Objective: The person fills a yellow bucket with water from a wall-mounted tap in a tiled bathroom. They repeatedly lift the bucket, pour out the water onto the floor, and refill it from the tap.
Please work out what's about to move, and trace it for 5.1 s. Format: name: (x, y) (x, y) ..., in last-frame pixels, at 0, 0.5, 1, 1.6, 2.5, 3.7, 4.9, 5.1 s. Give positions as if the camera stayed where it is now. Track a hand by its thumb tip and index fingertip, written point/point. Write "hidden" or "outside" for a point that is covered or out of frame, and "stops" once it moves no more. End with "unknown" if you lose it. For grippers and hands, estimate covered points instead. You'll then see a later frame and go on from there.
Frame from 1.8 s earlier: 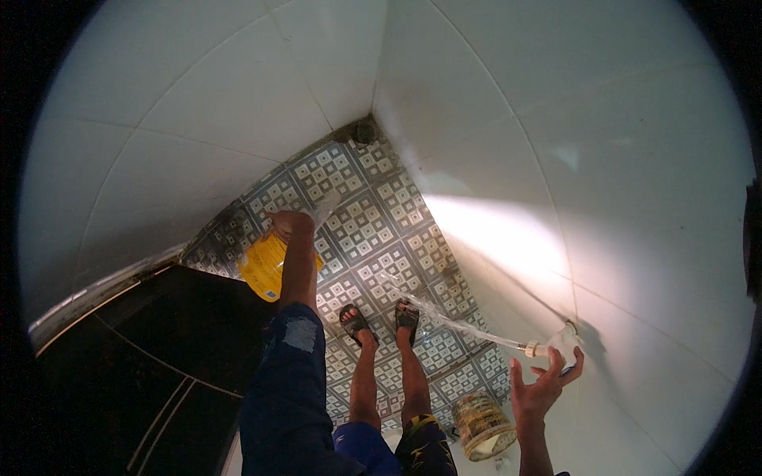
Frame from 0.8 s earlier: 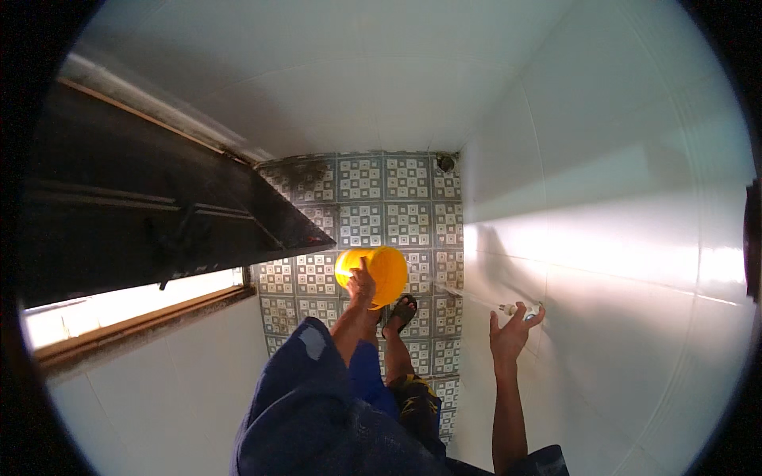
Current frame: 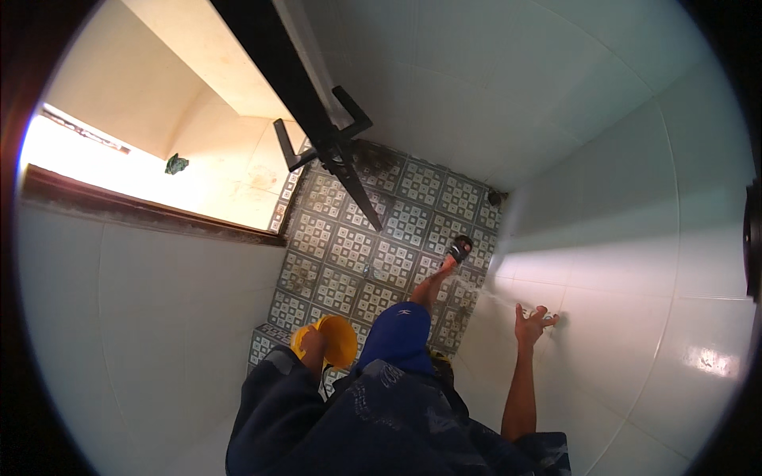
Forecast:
yellow plastic bucket: (327, 343) (335, 333) (317, 309) (294, 279) (209, 303) (476, 303) (464, 290) (467, 293)
left hand: (320, 334)/(310, 329) (319, 332)/(311, 323) (301, 307)/(294, 297) (275, 283)/(271, 266) (249, 307)/(247, 292) (464, 294)/(463, 284) (447, 294)/(446, 293) (450, 298)/(449, 300)
right hand: (521, 307)/(542, 307) (522, 312)/(542, 306) (521, 321)/(546, 309) (532, 316)/(546, 311) (520, 306)/(536, 296) (515, 313)/(536, 304) (516, 322)/(540, 309) (516, 323)/(541, 310)

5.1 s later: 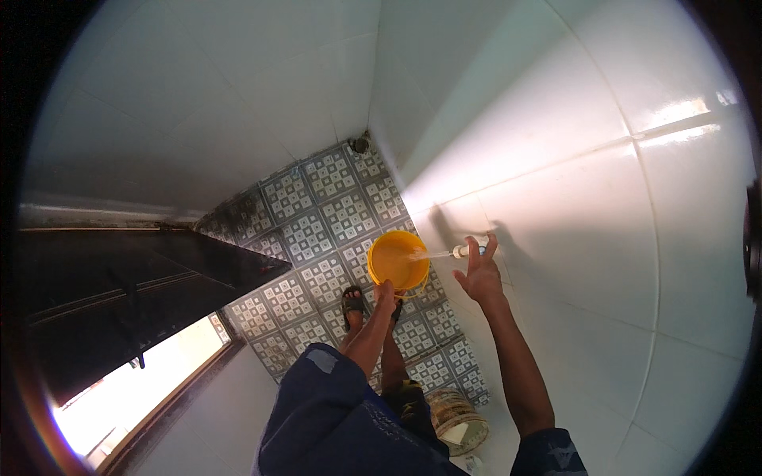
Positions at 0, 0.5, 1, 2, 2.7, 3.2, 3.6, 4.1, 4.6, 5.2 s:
yellow plastic bucket: (399, 262) (393, 265) (387, 268) (371, 279) (388, 267) (384, 274) (376, 272) (366, 261) (361, 264) (365, 272)
left hand: (388, 281)/(390, 281) (382, 280)/(384, 280) (375, 285)/(374, 286) (373, 281)/(375, 283) (394, 264)/(392, 266) (389, 268)/(388, 272) (377, 272)/(375, 276) (369, 264)/(368, 267) (370, 269)/(363, 267) (369, 275)/(365, 274)

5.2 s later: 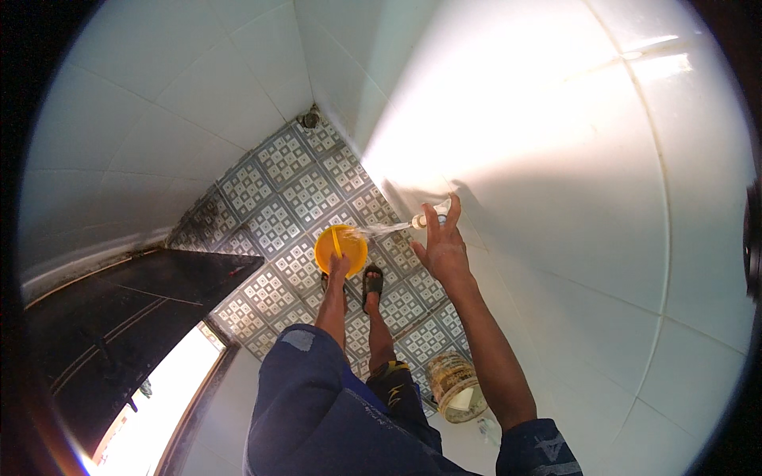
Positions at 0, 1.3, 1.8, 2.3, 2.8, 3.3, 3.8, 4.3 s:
yellow plastic bucket: (341, 251) (349, 248) (347, 249) (341, 250) (341, 252) (347, 251) (326, 244) (337, 244)
left hand: (345, 253)/(341, 253) (348, 249)/(351, 248) (351, 252)/(348, 253) (344, 254)/(341, 254) (344, 257)/(341, 256) (350, 252)/(345, 252) (329, 244)/(327, 247) (341, 248)/(336, 250)
right hand: (419, 244)/(430, 206) (429, 247)/(440, 209) (428, 245)/(438, 208) (422, 243)/(432, 206) (425, 243)/(437, 206) (435, 242)/(445, 208) (419, 237)/(427, 202) (427, 232)/(431, 203)

